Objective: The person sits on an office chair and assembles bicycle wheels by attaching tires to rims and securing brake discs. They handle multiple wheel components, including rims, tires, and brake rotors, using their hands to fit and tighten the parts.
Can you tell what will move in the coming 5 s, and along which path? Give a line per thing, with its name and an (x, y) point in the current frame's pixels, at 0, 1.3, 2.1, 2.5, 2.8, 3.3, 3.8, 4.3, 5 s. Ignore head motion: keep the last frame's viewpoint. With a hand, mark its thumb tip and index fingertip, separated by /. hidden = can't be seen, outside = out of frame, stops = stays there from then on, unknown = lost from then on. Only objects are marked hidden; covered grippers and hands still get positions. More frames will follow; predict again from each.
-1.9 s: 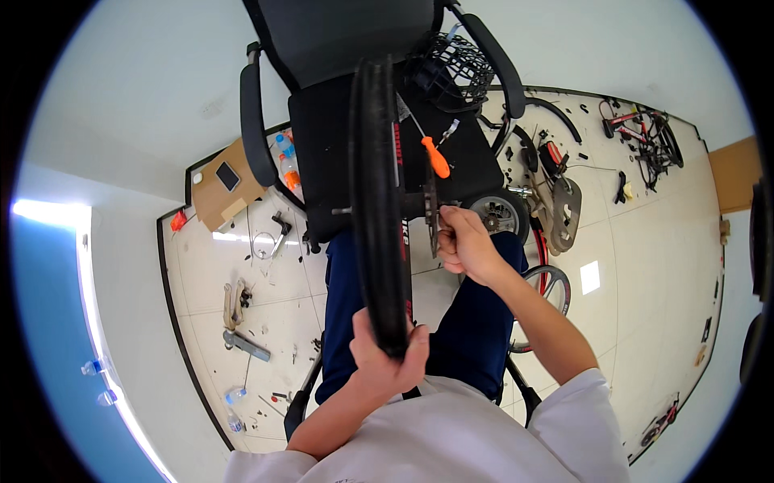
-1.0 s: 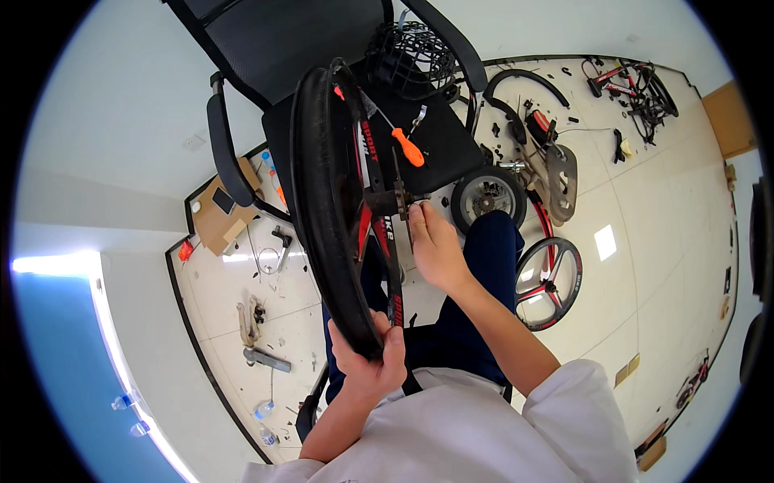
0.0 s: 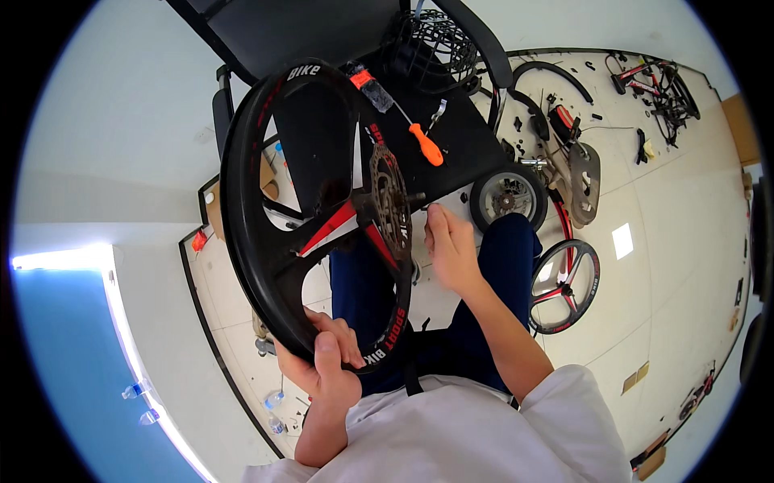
black and red three-spoke wheel rim with brake disc: (346, 209) (368, 239) (386, 261) (381, 260) (379, 254) (386, 246) (358, 247) (370, 248) (373, 245)
small black hex key: hidden (449, 300) (481, 311) (485, 307) (485, 302) (471, 287) (456, 271) (442, 257) hidden
left hand: (314, 330)/(322, 317) (394, 389)/(378, 365) (427, 396)/(422, 392) (423, 393)/(414, 393) (438, 396)/(424, 392) (438, 385)/(433, 378) (381, 389)/(362, 362) (393, 394)/(376, 370) (399, 398)/(383, 373)
right hand: (428, 211)/(426, 230) (431, 227)/(442, 253) (448, 255)/(469, 270) (446, 257)/(462, 265) (446, 249)/(460, 257) (445, 230)/(444, 259) (429, 239)/(446, 268) (446, 242)/(459, 271) (443, 258)/(442, 278)

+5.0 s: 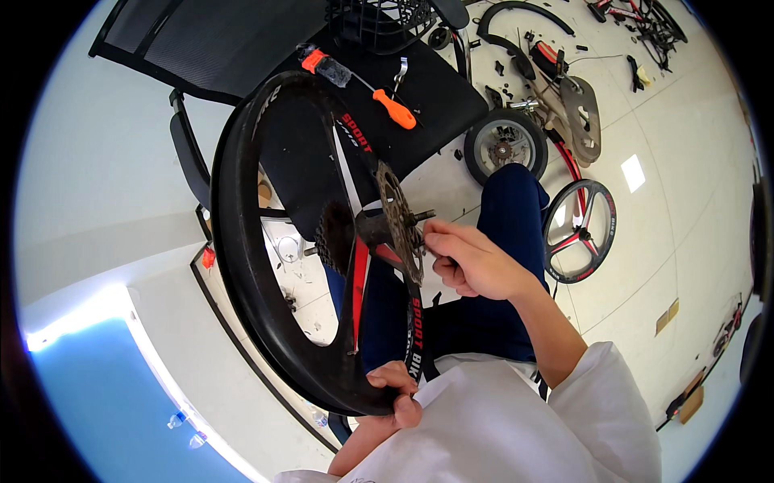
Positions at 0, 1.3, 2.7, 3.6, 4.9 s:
black and red three-spoke wheel rim with brake disc: (348, 234) (370, 246) (354, 241) stops
small black hex key: hidden hidden (449, 235) (469, 293) (481, 240)
left hand: (406, 394)/(382, 371) (445, 382)/(434, 389) (417, 398)/(390, 379) stops
right hand: (427, 234)/(431, 256) (435, 235)/(431, 259) (447, 247)/(446, 242) (439, 287)/(445, 293) (476, 252)/(479, 243)

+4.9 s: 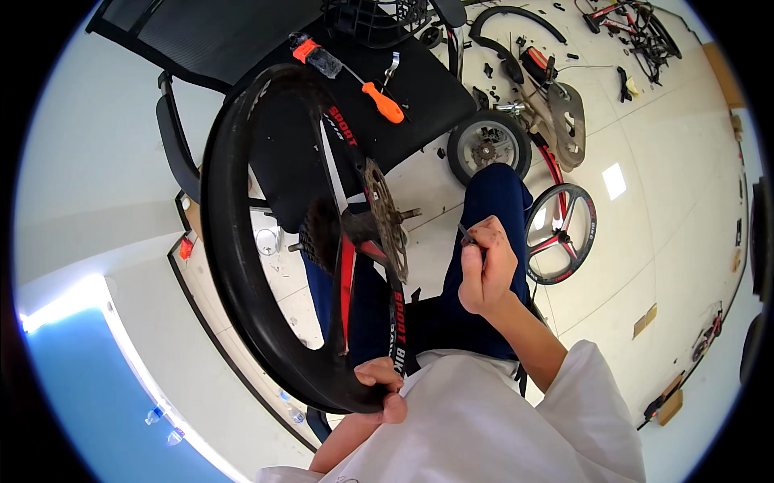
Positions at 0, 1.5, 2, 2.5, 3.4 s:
black and red three-spoke wheel rim with brake disc: (335, 232) (212, 127) (211, 133) (122, 67) hidden
small black hex key: (467, 235) (342, 106) hidden hidden hidden
left hand: (399, 395)/(372, 372) (116, 199)/(130, 197) (128, 196)/(134, 203) unknown
right hand: (461, 247)/(465, 238) (340, 132)/(350, 109) (443, 106)/(443, 94) (735, 306)/(724, 286) (655, 453)/(652, 435)

